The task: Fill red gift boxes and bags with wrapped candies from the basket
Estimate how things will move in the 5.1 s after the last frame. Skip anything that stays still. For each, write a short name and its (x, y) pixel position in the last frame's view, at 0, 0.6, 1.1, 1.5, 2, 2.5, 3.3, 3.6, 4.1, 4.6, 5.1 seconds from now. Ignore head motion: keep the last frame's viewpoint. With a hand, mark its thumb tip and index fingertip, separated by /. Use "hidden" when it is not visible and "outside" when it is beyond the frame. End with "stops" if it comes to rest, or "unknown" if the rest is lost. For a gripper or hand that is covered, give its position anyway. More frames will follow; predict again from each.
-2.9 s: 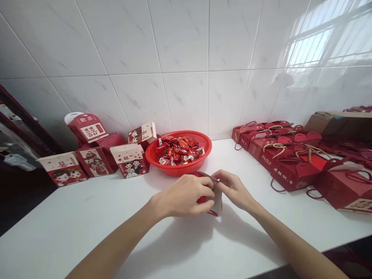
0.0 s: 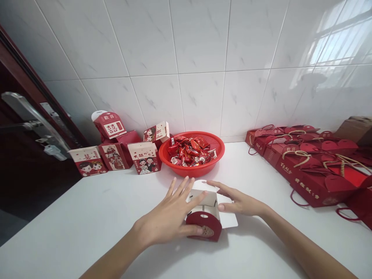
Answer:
red gift box with round gold emblem and tan handles: (205, 218) (207, 197) (206, 199) (208, 198) (208, 189) stops
left hand: (206, 232)/(208, 193) (198, 200)/(217, 194) (210, 225)/(219, 199) (211, 228)/(215, 190) (188, 143)/(191, 141) (198, 154)/(203, 147) (186, 141)/(191, 144) (197, 149)/(199, 141) (194, 149)/(197, 144) (202, 140)/(200, 139) (200, 146)/(203, 147)
right hand: (217, 208)/(205, 182) (218, 183)/(211, 169) (217, 185)/(210, 170) (219, 177)/(210, 171) (206, 130)/(205, 135) (208, 136)/(207, 135) (207, 137)/(207, 135) (207, 137)/(208, 134) (206, 137)/(207, 134) (204, 135)/(204, 136) (209, 136)/(209, 134)

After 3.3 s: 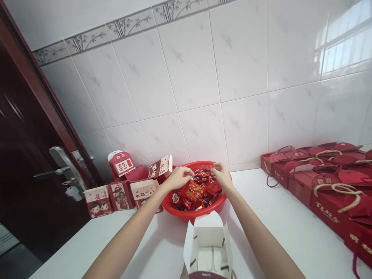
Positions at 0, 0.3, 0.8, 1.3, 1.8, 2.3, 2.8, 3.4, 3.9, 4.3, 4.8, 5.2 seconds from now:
bunch of red wrapped candies: hidden hidden hidden hidden hidden hidden (210, 161) (207, 166) (216, 161) stops
left hand: (188, 176)/(195, 178) (204, 181)/(206, 171) (200, 182)/(203, 176) (205, 174)/(205, 171) (205, 180)/(209, 180) (217, 182)/(215, 174) (211, 160)/(209, 167) (205, 153)/(213, 159) (212, 171)/(213, 169) (206, 172)/(208, 171) (206, 177)/(214, 178) (198, 175)/(202, 177)
right hand: (212, 169)/(212, 165) (212, 169)/(213, 165) (211, 169)/(212, 166) (208, 168)/(209, 168) (213, 168)/(215, 165) (213, 167)/(215, 164) (212, 161)/(215, 160) (207, 166)/(210, 167) (214, 161)/(220, 163) (217, 159)/(221, 163) stops

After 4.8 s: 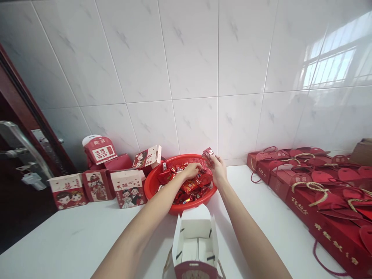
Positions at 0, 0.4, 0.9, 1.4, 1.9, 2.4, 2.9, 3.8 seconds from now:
bunch of red wrapped candies: (209, 154) (208, 154) (208, 155) (209, 154) (208, 155) (207, 157) (207, 156) (194, 155)
left hand: (195, 171)/(203, 173) (187, 168)/(191, 171) (183, 167)/(189, 167) (180, 163)/(186, 161) (205, 177)/(208, 175) (207, 171)/(207, 169) (207, 174)/(207, 172) (189, 147)/(188, 151)
right hand: (209, 154)/(212, 157) (209, 154)/(212, 157) (209, 153)/(212, 157) (209, 154)/(212, 157) (209, 154)/(212, 157) (208, 155)/(210, 158) (206, 155)/(210, 158) (200, 153)/(200, 153)

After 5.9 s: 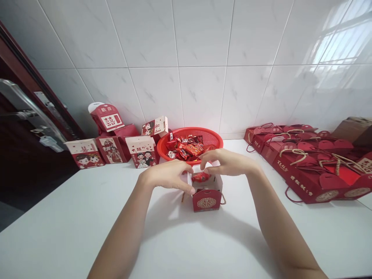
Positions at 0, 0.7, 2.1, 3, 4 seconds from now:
red gift box with round gold emblem and tan handles: (206, 190) (208, 192) (217, 201) (215, 199) (245, 205)
left hand: (194, 190)/(193, 179) (203, 196)/(194, 190) (220, 175)/(209, 188) (211, 190)/(211, 180) (269, 206)/(269, 182)
right hand: (206, 170)/(202, 175) (220, 183)/(218, 177) (224, 188)/(224, 188) (236, 177)/(240, 188) (259, 179)/(258, 185)

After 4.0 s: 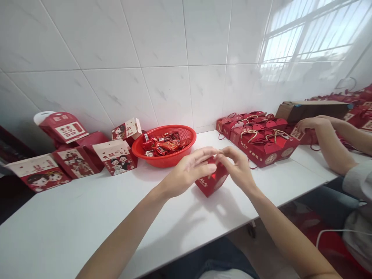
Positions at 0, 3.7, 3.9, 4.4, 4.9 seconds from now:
red gift box with round gold emblem and tan handles: (212, 177) hidden hidden (279, 153) (279, 153)
red gift box with cream label and red handles: (64, 128) (68, 109) (96, 114) (198, 183) (195, 189)
left hand: (218, 167)/(222, 154) (54, 96)/(50, 95) (87, 100)/(84, 99) (193, 188)/(197, 190) (199, 197)/(199, 188)
right hand: (218, 154)/(219, 160) (211, 173)/(210, 177) (211, 175)/(210, 177) (213, 171)/(214, 173) (197, 179)/(193, 176)

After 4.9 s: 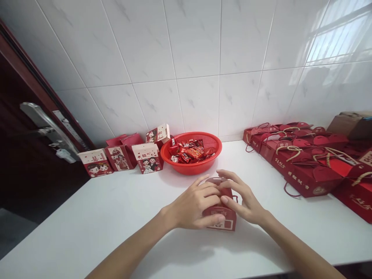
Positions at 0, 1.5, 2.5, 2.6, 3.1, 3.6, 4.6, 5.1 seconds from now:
red gift box with cream label and red handles: (221, 208) (219, 198) stops
red wrapped candy packet: hidden hidden hidden hidden (223, 135) (208, 134) stops
left hand: (224, 219)/(225, 207) (180, 141)/(184, 141) (195, 140)/(197, 140) (204, 144)/(207, 143) (188, 140)/(192, 139) (192, 152)/(193, 145) (190, 131)/(189, 130) (192, 131)/(191, 130)
right hand: (224, 196)/(219, 192) (241, 176)/(233, 174) (231, 169)/(227, 173) (227, 163)/(224, 165) (217, 134)/(218, 136) (201, 134)/(204, 136) (204, 134)/(206, 134) (204, 134)/(206, 134)

